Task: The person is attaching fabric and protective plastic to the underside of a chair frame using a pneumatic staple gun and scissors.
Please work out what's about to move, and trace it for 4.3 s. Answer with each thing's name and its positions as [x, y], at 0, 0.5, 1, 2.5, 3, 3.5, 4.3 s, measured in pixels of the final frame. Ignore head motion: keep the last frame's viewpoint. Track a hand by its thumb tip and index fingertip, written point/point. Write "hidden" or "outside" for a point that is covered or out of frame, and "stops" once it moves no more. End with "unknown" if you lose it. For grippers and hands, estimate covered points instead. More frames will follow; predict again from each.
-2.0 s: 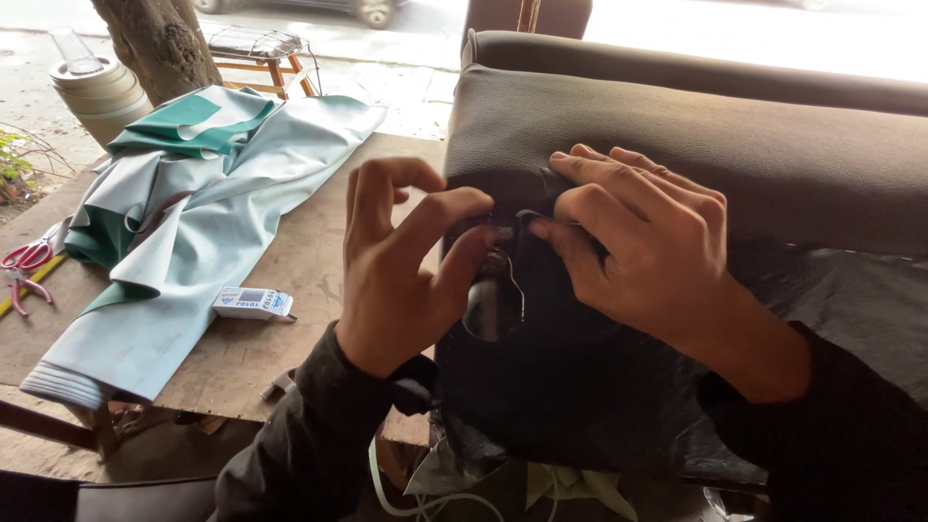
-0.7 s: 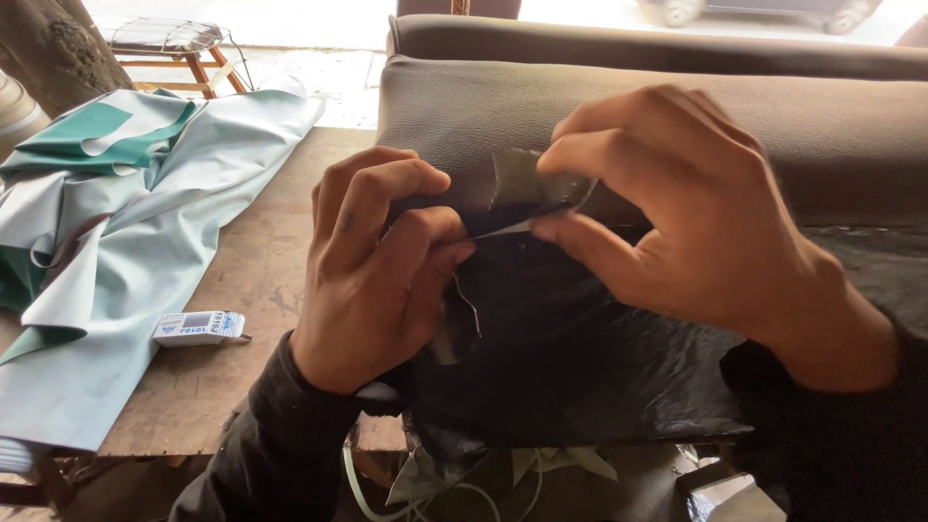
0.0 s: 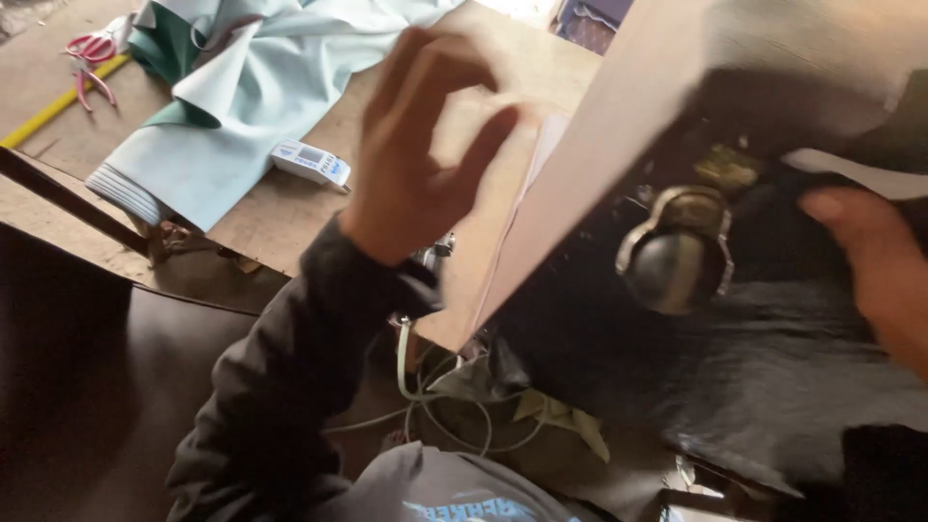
brown vinyl flap with grey backing: [863, 123] [899, 145] outside outside outside outside [737, 148]
left hand: [504, 108]/[483, 104] [375, 294]/[369, 289] [403, 317]/[396, 298] unknown

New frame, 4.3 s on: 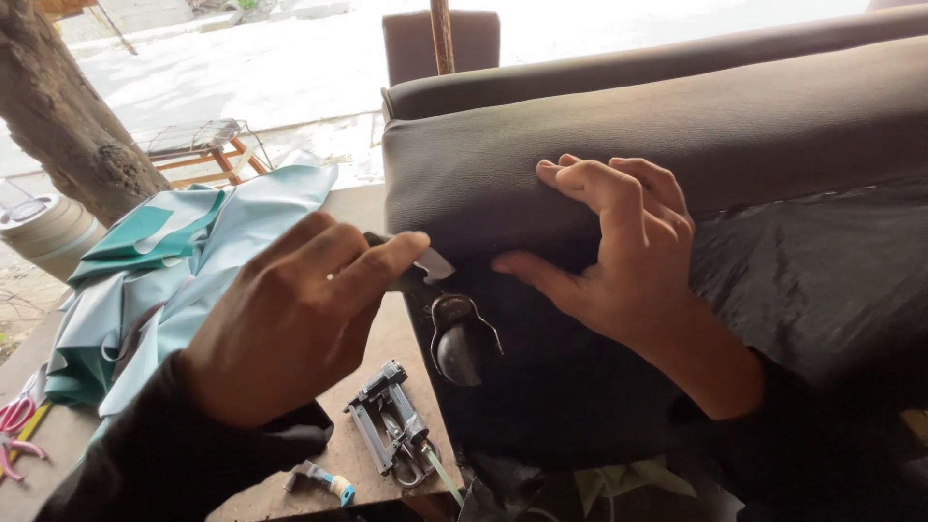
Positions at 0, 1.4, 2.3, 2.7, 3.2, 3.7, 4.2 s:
brown vinyl flap with grey backing: [423, 258] [415, 276] [398, 287] [411, 284] [389, 281] [419, 278] [410, 255]
left hand: [378, 275]/[416, 240] [396, 302]/[408, 256] [362, 285]/[374, 281] [373, 288]/[393, 277] [346, 269]/[353, 268] [375, 290]/[402, 239] [358, 261]/[354, 243]
right hand: [487, 263]/[563, 181] [489, 253]/[470, 257] [473, 260]/[437, 272] [468, 265]/[438, 270] [453, 267]/[421, 277] [477, 255]/[447, 256] [496, 264]/[477, 276]

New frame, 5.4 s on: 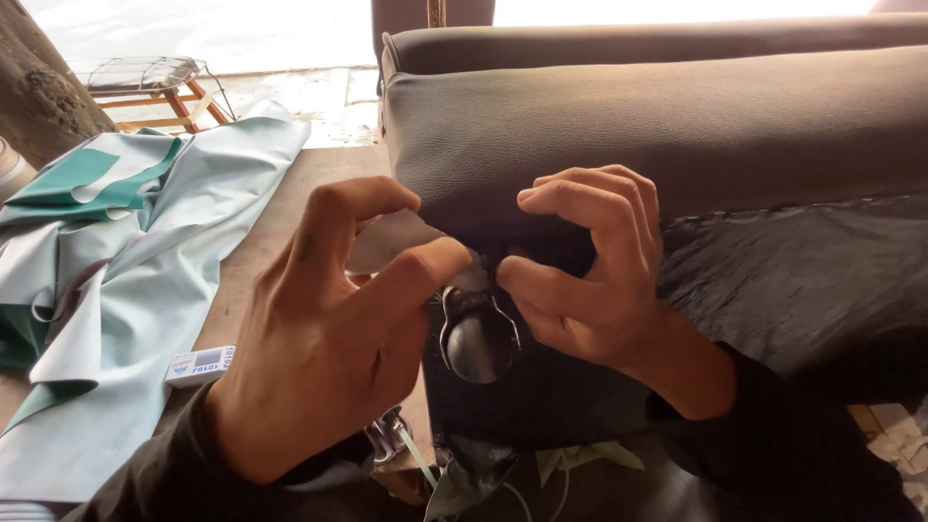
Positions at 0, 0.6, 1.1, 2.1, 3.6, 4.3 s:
brown vinyl flap with grey backing: [406, 244] [486, 191] [471, 273] [466, 211] [436, 259] [423, 219]
left hand: [411, 269]/[458, 259] [423, 174]/[433, 206] [415, 266]/[421, 249] [452, 269]/[415, 219] [471, 356]/[440, 334] [509, 374]/[460, 397]
right hand: [523, 249]/[503, 270] [502, 249]/[477, 266] [513, 254]/[519, 260] [449, 258]/[503, 169] [470, 230]/[453, 215] [447, 227]/[431, 250]

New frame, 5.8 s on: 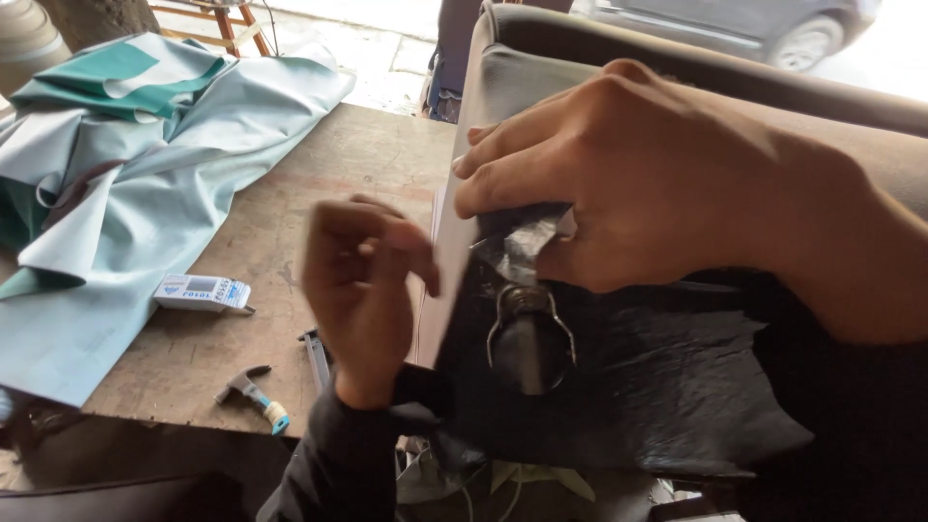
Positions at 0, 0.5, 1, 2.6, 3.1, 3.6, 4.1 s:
pneumatic staple gun: [318, 360] [318, 360] [318, 360] [433, 395] [437, 427] [445, 491] [478, 331]
brown vinyl flap with grey backing: [525, 239] hidden hidden [556, 211] [601, 215] [659, 215] [659, 215]
left hand: [411, 217]/[398, 244] [347, 447]/[322, 444] [307, 373]/[276, 367] [390, 412]/[431, 369] unknown

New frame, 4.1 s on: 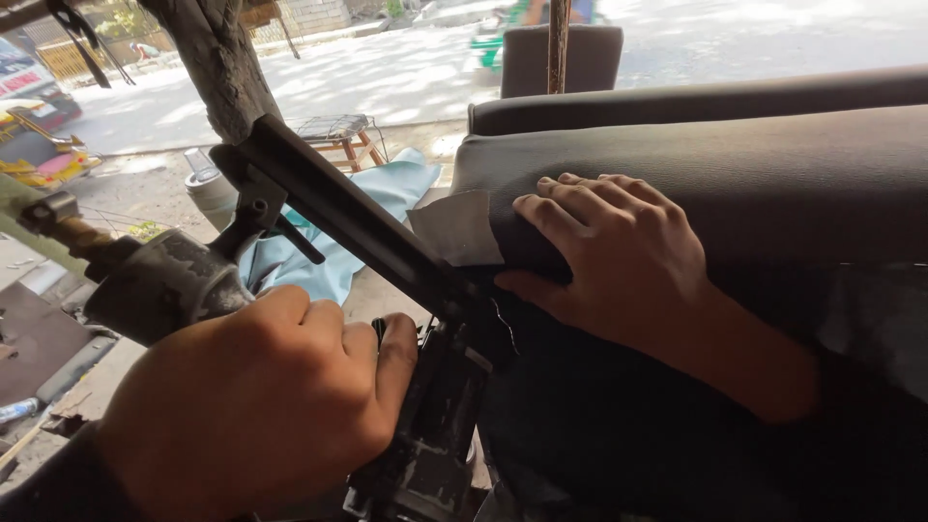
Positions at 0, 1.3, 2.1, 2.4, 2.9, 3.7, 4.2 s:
pneumatic staple gun: [355, 312] [409, 312] [453, 309] [445, 309] [423, 335] [404, 354] [333, 396]
left hand: [365, 348]/[350, 359] [416, 351]/[409, 315] [463, 348]/[458, 321] [452, 350]/[448, 326] [414, 347]/[429, 325] [367, 369]/[393, 339] [307, 394]/[325, 362]
right hand: [497, 279]/[522, 203] [528, 357]/[532, 295] [557, 374]/[557, 328] [545, 393]/[548, 335] [542, 398]/[547, 318] [548, 387]/[557, 355] [507, 275]/[514, 225]

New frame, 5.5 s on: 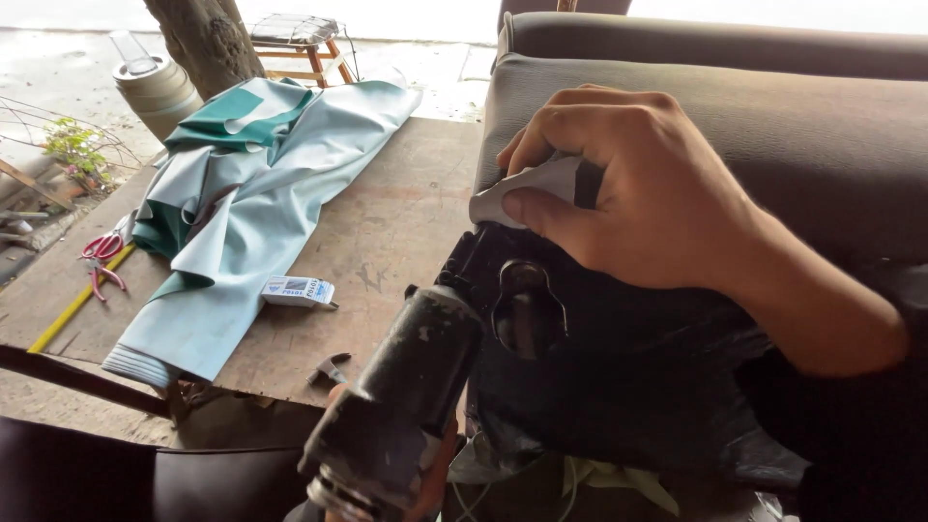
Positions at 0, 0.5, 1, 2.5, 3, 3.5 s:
pneumatic staple gun: hidden hidden hidden [288, 322] [315, 301] [315, 301]
brown vinyl flap with grey backing: [522, 193] [517, 177] [536, 183] hidden [536, 237] [585, 264]
right hand: [504, 204]/[512, 177] [518, 192]/[525, 169] [536, 174]/[555, 166] unknown

